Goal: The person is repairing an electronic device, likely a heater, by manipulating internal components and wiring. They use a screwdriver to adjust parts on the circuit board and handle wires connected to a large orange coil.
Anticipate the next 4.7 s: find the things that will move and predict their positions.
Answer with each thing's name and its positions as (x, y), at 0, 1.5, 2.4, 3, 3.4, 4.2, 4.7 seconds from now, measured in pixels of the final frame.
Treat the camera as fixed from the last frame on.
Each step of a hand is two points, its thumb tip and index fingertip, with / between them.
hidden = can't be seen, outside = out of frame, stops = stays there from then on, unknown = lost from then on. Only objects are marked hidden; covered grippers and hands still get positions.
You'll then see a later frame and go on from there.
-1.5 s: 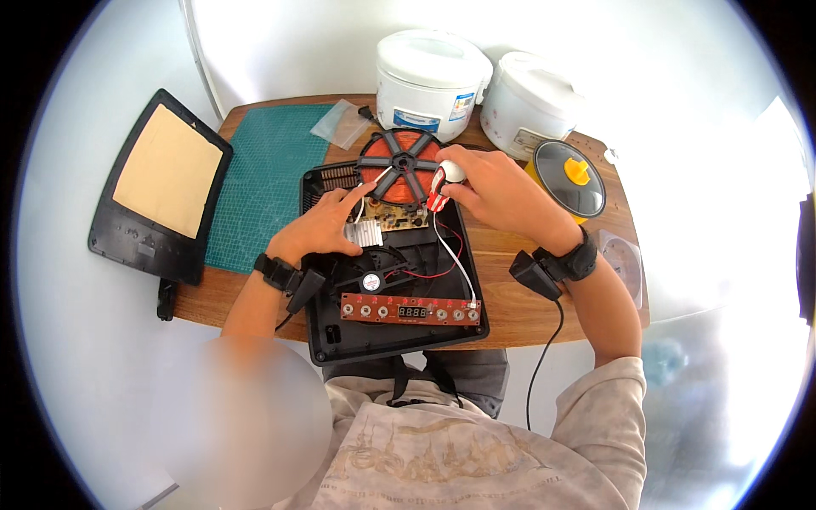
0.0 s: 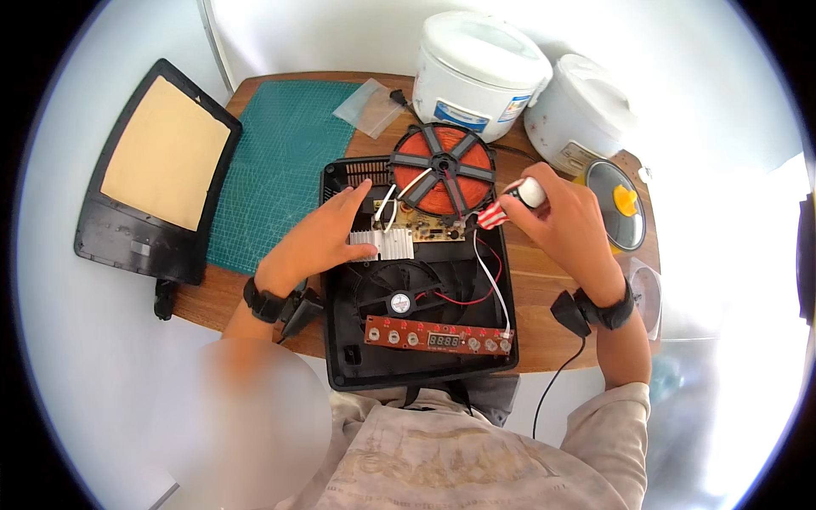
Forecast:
stars-and-stripes handled screwdriver: (502, 210) (526, 237) (552, 228) (599, 290) (606, 322) (601, 336) (602, 341)
left hand: (374, 255)/(365, 183) (364, 270)/(361, 203) (348, 237)/(363, 199) (350, 269)/(368, 215) (347, 260)/(363, 208) (345, 261)/(364, 201) (350, 262)/(369, 201)
right hand: (502, 202)/(527, 190) (557, 276)/(564, 217) (561, 236)/(601, 192) (611, 293)/(652, 271) (616, 327)/(655, 309) (609, 342)/(649, 322) (612, 346)/(649, 327)

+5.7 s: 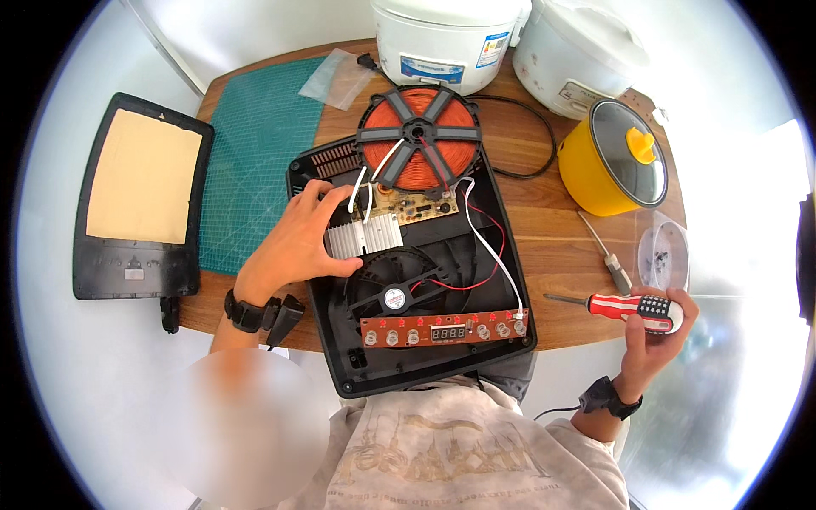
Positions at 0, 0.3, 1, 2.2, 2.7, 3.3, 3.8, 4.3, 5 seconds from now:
stars-and-stripes handled screwdriver: (617, 306) (615, 309) (616, 315) (412, 174) (411, 178) (403, 181) (405, 173) (415, 186) (551, 216)
left hand: (350, 261)/(348, 189) (350, 261)/(350, 197) (351, 260)/(352, 204) (359, 258)/(347, 215) (360, 258)/(348, 214) (359, 257)/(347, 214) (358, 256)/(343, 205) (364, 266)/(344, 199) (323, 215)/(329, 198)
right hand: (628, 313)/(669, 291) (627, 315)/(668, 292) (627, 322)/(667, 300) (405, 183)/(420, 126) (402, 191)/(418, 135) (394, 193)/(416, 144) (395, 176)/(417, 138) (413, 191)/(435, 148) (603, 188)/(605, 163)

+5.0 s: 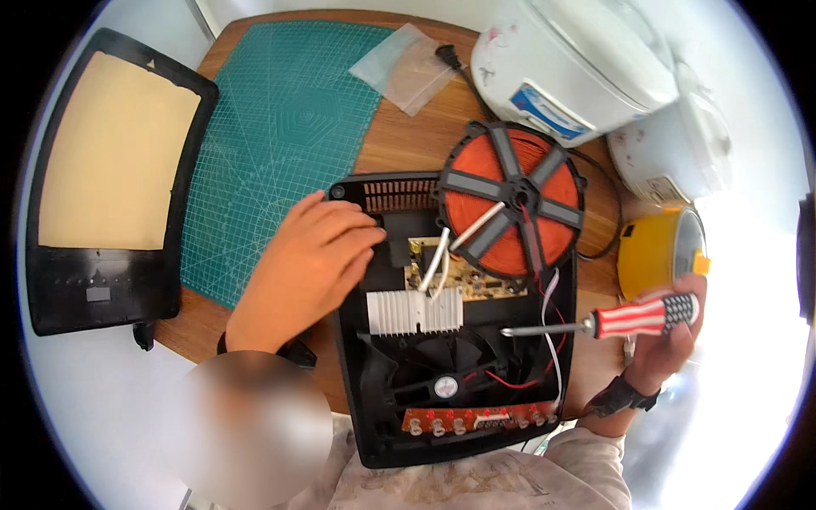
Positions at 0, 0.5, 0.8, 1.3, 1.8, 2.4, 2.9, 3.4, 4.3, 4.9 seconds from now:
stars-and-stripes handled screwdriver: (617, 321) (630, 337) (625, 342) (624, 347) (631, 317) (617, 333) (614, 386) (611, 401) (602, 407) (597, 405)
left hand: (363, 261)/(375, 240) (363, 277)/(389, 246) (375, 279)/(397, 238) (386, 281)/(399, 246) (368, 294)/(385, 266) (430, 272)/(417, 250) (416, 233)/(418, 229) (414, 236)/(411, 222) (410, 238)/(406, 211) (429, 248)/(427, 215)
right hand: (680, 327)/(677, 281) (674, 318)/(673, 291) (671, 321)/(671, 294) (665, 333)/(670, 301) (671, 316)/(676, 278) (671, 349)/(667, 305) (660, 399)/(661, 363) (657, 412)/(659, 374) (647, 418)/(647, 381) (639, 416)/(644, 378)

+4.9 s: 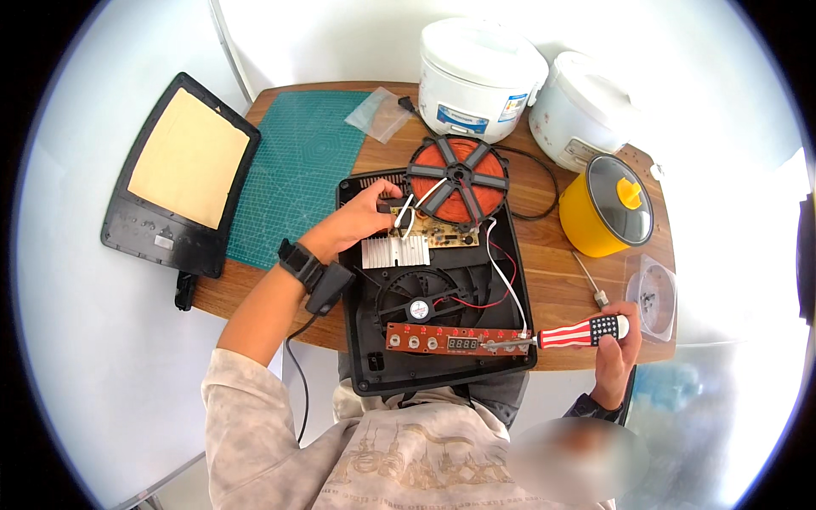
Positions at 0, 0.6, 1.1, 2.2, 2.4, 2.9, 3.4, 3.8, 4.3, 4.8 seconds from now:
stars-and-stripes handled screwdriver: (560, 337) (571, 329) (525, 229) (503, 213) (514, 211) (597, 370) (540, 402) (568, 340) (558, 263) (592, 284)
open black induction cooker base with orange coil and circuit boards: (432, 264) (432, 264) (432, 264) (432, 264) (432, 264) (434, 265) (433, 281) (438, 279) (446, 290) (445, 284)
left hand: (401, 220)/(400, 201) (402, 222)/(399, 206) (384, 227)/(386, 203) (381, 231)/(389, 213) (367, 210)/(372, 196) (354, 181)/(352, 178) (320, 208)/(317, 205) (312, 283)/(311, 286) (367, 367)/(359, 373) (357, 350)/(357, 341)
right hand: (604, 337)/(607, 310) (613, 328)/(614, 306) (538, 232)/(555, 209) (494, 201)/(525, 188) (516, 196)/(541, 186) (618, 345)/(616, 349) (517, 378)/(515, 351) (550, 302)/(546, 277) (530, 241)/(533, 216) (556, 255)/(567, 212)

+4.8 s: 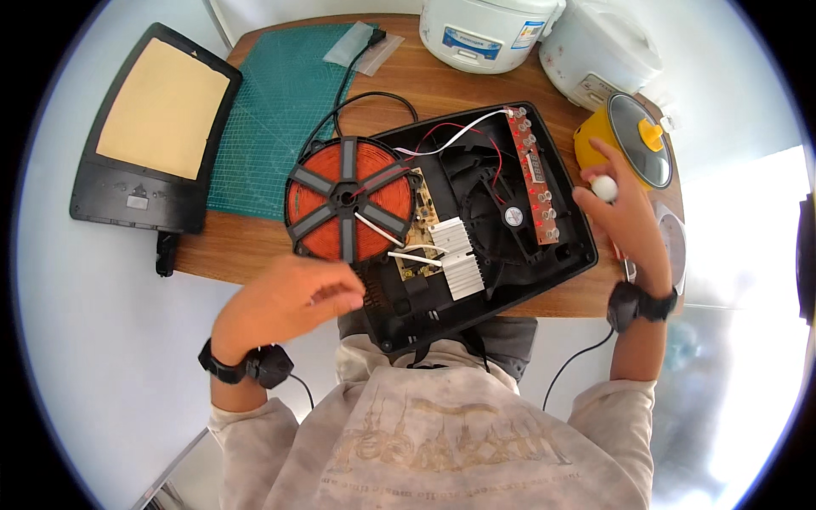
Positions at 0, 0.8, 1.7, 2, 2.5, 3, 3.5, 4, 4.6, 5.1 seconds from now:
stars-and-stripes handled screwdriver: (616, 229) (598, 289) (564, 227) (477, 140) (445, 128) (446, 127) (436, 131) (417, 142) (427, 124) (418, 129)
left hand: (354, 301)/(354, 290) (379, 267)/(397, 223) (385, 268)/(399, 212) (377, 265)/(387, 214) (376, 264)/(386, 215) unknown
right hand: (579, 193)/(588, 149) (578, 294)/(580, 280) (582, 219)/(603, 206) (455, 137)/(488, 119) (420, 107)/(458, 100) (422, 103)/(459, 100) (407, 132)/(444, 108) (397, 155)/(432, 122) (412, 128)/(437, 88) (405, 124)/(424, 94)

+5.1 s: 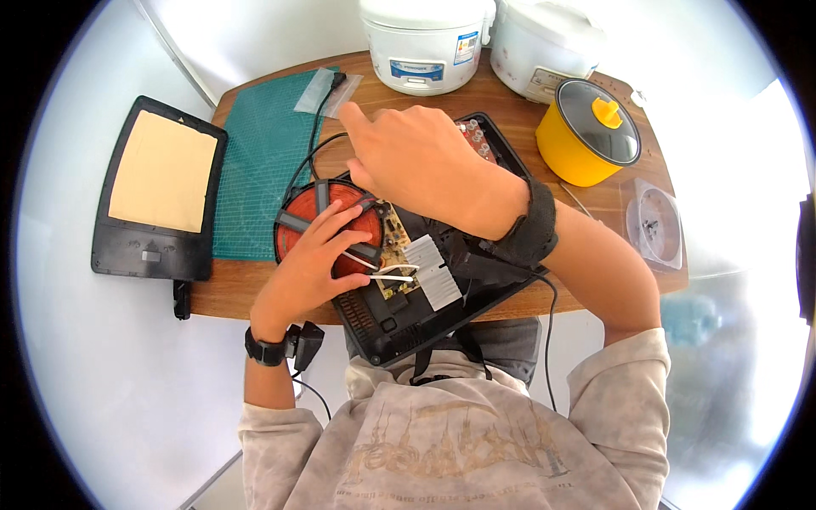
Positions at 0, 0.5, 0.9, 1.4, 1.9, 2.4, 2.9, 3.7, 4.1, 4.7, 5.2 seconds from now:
stars-and-stripes handled screwdriver: (367, 162) (359, 169) (365, 160) (370, 165) (376, 166) (372, 168) (384, 159) stops
left hand: (361, 283)/(366, 242) (395, 318)/(391, 291) (401, 316)/(387, 294) (397, 318)/(381, 304) (396, 321)/(385, 298) stops
right hand: (356, 161)/(367, 131) (342, 175)/(350, 131) (352, 166)/(361, 123) (362, 172)/(360, 130) (374, 165)/(372, 129) (381, 171)/(360, 151) (388, 166)/(377, 136) (383, 172)/(376, 143) (386, 172)/(382, 140) (386, 179)/(374, 133) (389, 168)/(380, 137)

